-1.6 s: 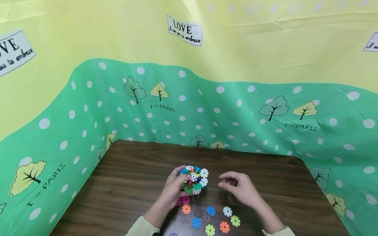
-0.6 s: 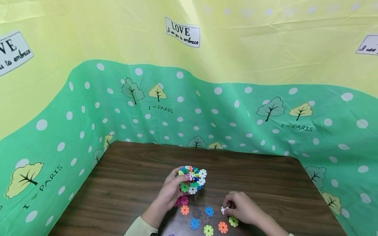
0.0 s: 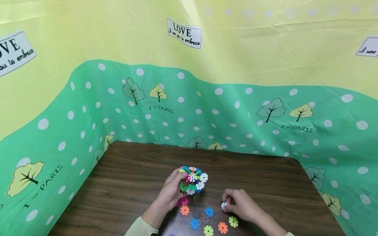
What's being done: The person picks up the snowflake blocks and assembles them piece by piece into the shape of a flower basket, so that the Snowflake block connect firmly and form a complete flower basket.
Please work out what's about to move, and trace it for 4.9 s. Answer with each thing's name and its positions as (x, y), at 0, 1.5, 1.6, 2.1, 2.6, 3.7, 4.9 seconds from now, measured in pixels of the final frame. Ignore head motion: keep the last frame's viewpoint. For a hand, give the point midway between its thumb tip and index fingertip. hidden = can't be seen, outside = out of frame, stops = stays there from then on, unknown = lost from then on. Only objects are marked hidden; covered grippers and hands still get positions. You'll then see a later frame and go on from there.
white snowflake block: (224, 206) (210, 176) (211, 176) (208, 177) (207, 176) (202, 173) (202, 175)
blue snowflake block: (209, 212) (209, 212) (209, 212) (209, 212) (209, 212) (208, 211) (210, 197)
left hand: (192, 172) (198, 176) (199, 176) (194, 173) (197, 174) (191, 171) (192, 171)
right hand: (229, 207) (218, 176) (218, 176) (215, 178) (215, 177) (213, 211) (217, 198)

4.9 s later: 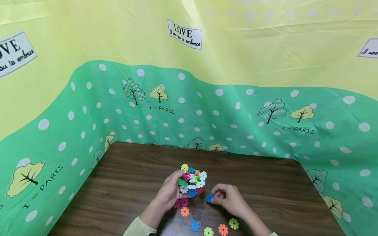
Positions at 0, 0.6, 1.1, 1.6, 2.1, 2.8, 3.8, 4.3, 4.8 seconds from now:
multicolored snowflake block basket: (192, 180) (195, 183) (197, 183) (199, 183) (198, 185) (199, 181) (190, 176) stops
white snowflake block: (203, 176) (205, 182) (208, 185) (210, 186) (208, 190) (209, 185) hidden hidden hidden
blue snowflake block: (210, 198) (211, 175) (210, 176) (211, 176) (209, 179) (209, 176) (201, 170) stops
left hand: (192, 172) (195, 176) (198, 178) (197, 176) (199, 177) (197, 175) (188, 169) stops
right hand: (217, 199) (219, 175) (218, 175) (218, 176) (216, 180) (217, 177) (205, 207) (200, 215) (202, 215)

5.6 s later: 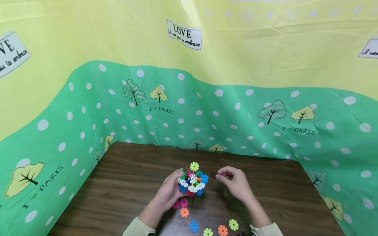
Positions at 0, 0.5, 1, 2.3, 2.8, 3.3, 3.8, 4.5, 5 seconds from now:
multicolored snowflake block basket: (193, 181) (196, 183) (196, 185) (202, 186) (213, 187) stops
blue snowflake block: (204, 179) (206, 185) (207, 188) (212, 187) (223, 187) (225, 185) stops
left hand: (191, 172) (194, 174) (195, 177) (199, 176) (210, 179) (211, 175) (211, 178) (191, 206) (191, 213)
right hand: (222, 177) (217, 175) (216, 176) (220, 180) (229, 182) (232, 179) (233, 179) (212, 210) (208, 224)

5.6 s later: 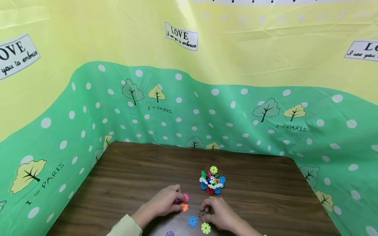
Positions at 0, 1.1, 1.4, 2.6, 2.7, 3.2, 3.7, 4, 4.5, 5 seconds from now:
brown snowflake block: (202, 214) (201, 176) (201, 174) (200, 178) (201, 178) (200, 180) (200, 180) (202, 180) (199, 179) (197, 177)
orange snowflake block: (184, 207) (190, 174) (192, 176) (193, 181) (194, 181) (193, 182) (193, 182) (196, 182) (193, 182) (190, 179)
left hand: (191, 208) (196, 173) (198, 174) (200, 179) (200, 179) (199, 180) (200, 180) (201, 179) (201, 179) (203, 181)
right hand: (207, 218) (209, 179) (209, 175) (207, 179) (207, 179) (206, 182) (206, 182) (209, 182) (205, 181) (203, 180)

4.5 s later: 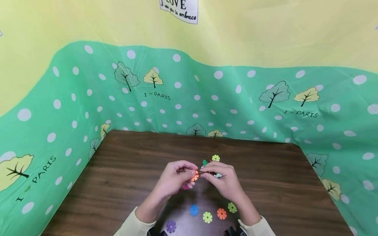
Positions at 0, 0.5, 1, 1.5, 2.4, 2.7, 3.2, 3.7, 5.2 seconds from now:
brown snowflake block: (200, 172) (198, 171) (195, 168) hidden hidden hidden hidden hidden (176, 162)
orange snowflake block: (194, 176) (191, 173) (189, 172) (184, 164) (184, 163) (185, 162) (186, 164) (187, 165) (170, 164)
pink snowflake block: (185, 187) (185, 187) (185, 187) (186, 187) (197, 167) (202, 164) (202, 166) (203, 166) (184, 161)
left hand: (202, 173) (205, 175) (200, 170) (195, 166) (193, 165) (194, 164) (195, 166) (195, 166) (189, 163)
right hand: (207, 175) (205, 174) (204, 173) (191, 189) (202, 170) (209, 165) (208, 167) (209, 167) (193, 164)

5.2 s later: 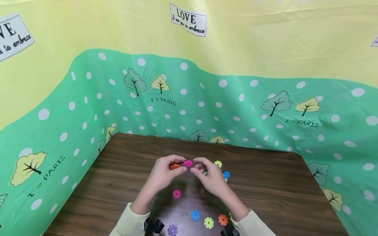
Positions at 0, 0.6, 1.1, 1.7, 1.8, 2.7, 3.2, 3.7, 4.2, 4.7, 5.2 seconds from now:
orange snowflake block: (174, 167) (172, 164) (174, 166) (177, 167) (177, 168) (182, 177) (182, 176) (182, 176) (182, 175) (180, 172) (178, 170)
pink snowflake block: (177, 194) (176, 195) (179, 187) (200, 167) (200, 168) (200, 167) (199, 169) (199, 168) (200, 167) (199, 168) (197, 169)
right hand: (197, 168) (182, 195) (186, 188) (206, 169) (207, 168) (208, 169) (206, 169) (206, 169) (207, 168) (206, 170) (204, 171)

